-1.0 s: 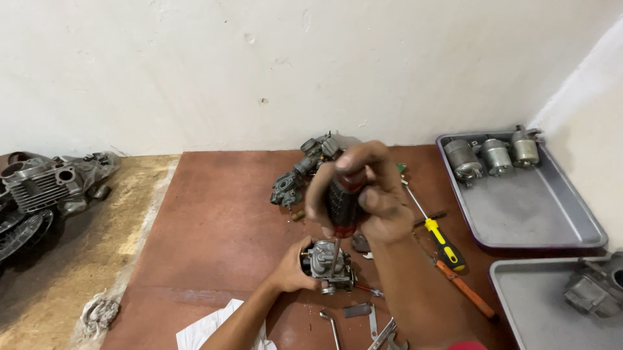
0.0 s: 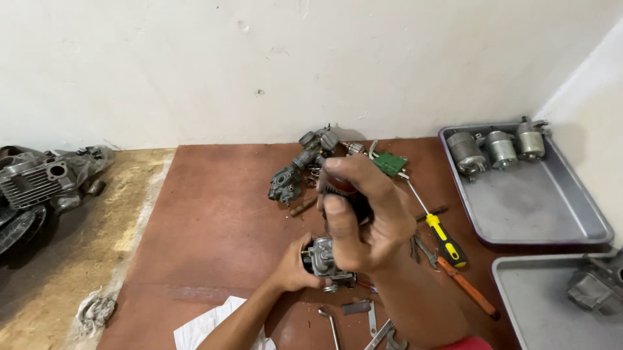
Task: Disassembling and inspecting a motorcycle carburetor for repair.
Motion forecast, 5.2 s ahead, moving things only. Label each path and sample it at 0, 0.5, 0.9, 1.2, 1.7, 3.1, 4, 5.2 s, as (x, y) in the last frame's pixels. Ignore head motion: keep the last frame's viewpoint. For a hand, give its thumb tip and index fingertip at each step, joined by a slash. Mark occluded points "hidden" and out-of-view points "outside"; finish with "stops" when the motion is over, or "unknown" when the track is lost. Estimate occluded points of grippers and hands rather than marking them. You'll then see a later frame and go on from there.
red and black screwdriver: (339, 202) (340, 219) (341, 215) (343, 219) (339, 213) (353, 185) (316, 183) (316, 189)
right hand: (335, 196)/(339, 161) (351, 216)/(342, 176) (353, 215)/(346, 169) (351, 225)/(331, 179) (328, 234)/(337, 175) (373, 177)/(383, 143) (297, 184)/(307, 135) (295, 199)/(304, 154)

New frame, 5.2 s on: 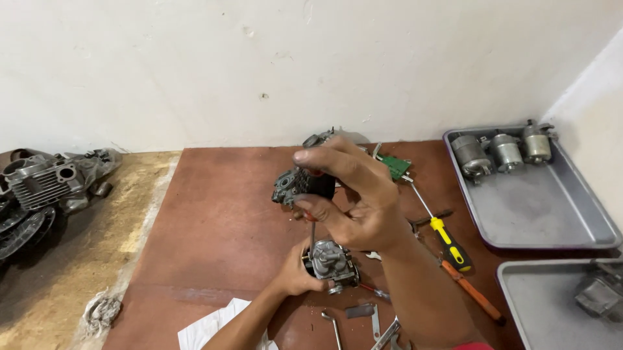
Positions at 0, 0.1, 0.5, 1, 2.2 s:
red and black screwdriver: (315, 192) (318, 191) (315, 215) (287, 203) (420, 193)
silver carburetor: (331, 263) (330, 264) (331, 265) (332, 281) (334, 270)
left hand: (329, 284)/(332, 248) (328, 283)/(333, 247) (329, 286)/(330, 253) (329, 287)/(327, 236) (326, 292)/(333, 257)
right hand: (295, 202)/(303, 158) (291, 201)/(301, 156) (319, 227)/(290, 178) (264, 216)/(265, 173) (435, 192)/(439, 146)

